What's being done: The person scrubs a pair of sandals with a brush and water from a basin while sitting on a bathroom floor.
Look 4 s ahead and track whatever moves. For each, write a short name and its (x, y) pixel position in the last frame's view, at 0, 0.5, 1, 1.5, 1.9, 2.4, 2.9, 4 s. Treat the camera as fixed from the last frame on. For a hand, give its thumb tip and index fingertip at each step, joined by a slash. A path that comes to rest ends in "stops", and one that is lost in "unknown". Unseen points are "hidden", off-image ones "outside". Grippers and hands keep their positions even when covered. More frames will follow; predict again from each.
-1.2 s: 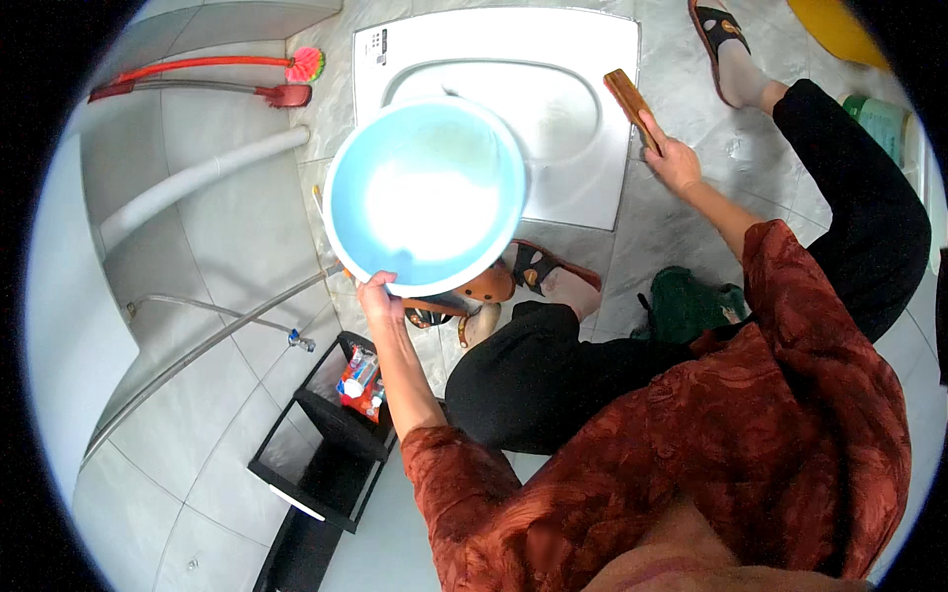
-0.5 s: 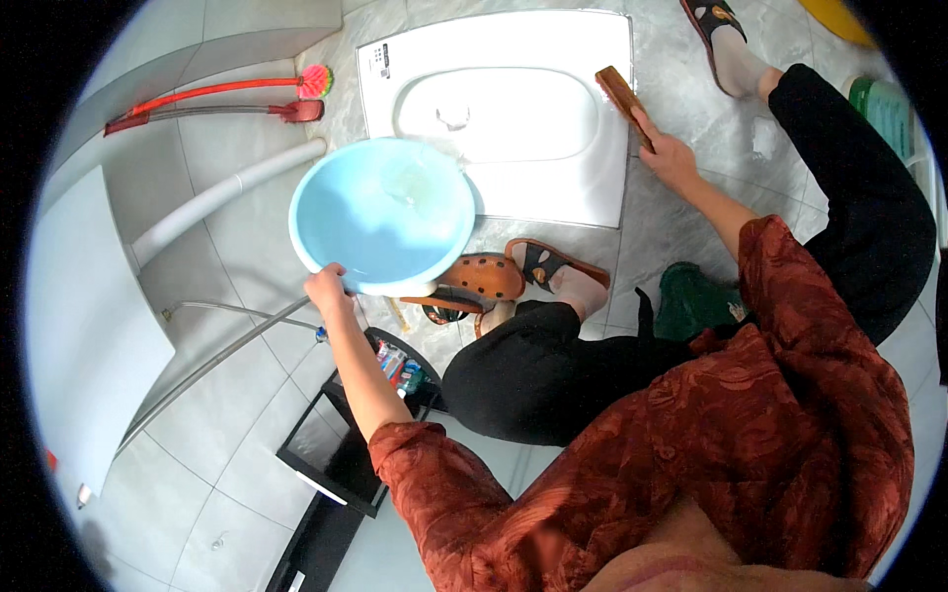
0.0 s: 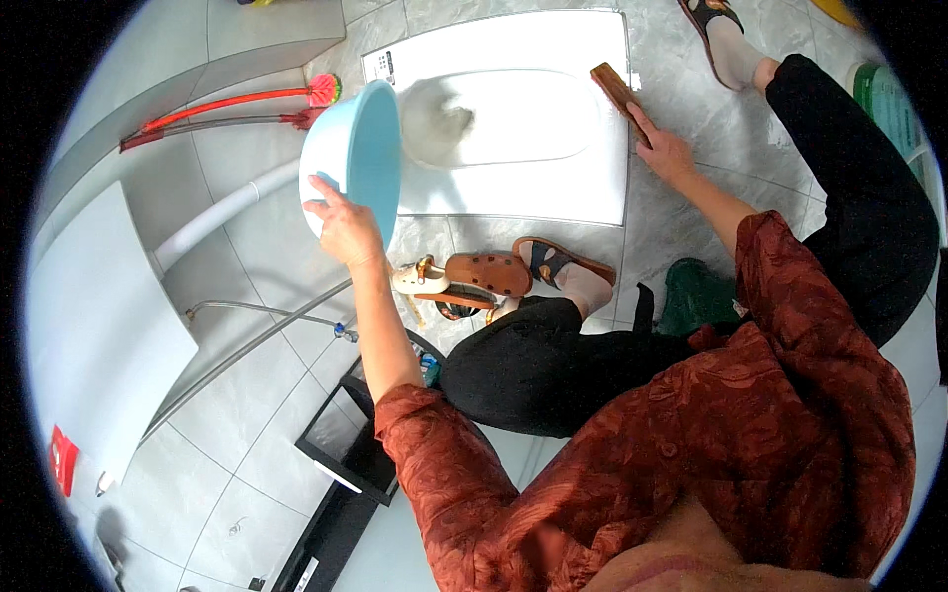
light blue plastic basin: (353, 167) (354, 175) (330, 226) (318, 220) (348, 210) (358, 217) (364, 223) (352, 108)
wooden scrub brush with red bristles: (621, 101) (612, 99) (590, 115) (515, 138) (553, 142) (524, 138) (589, 127) (462, 42)
left hand: (339, 209)/(304, 179) (321, 222)/(282, 203) (318, 315)/(274, 312) (326, 318)/(273, 308) (342, 297)/(323, 289) (346, 291)/(332, 282) (341, 293)/(331, 284) (362, 181)/(351, 172)
right hand: (639, 146)/(631, 104) (629, 144)/(621, 102) (608, 147)/(592, 110) (563, 160)/(538, 128) (581, 171)/(565, 136) (561, 169)/(537, 146) (587, 151)/(594, 148) (457, 89)/(457, 76)

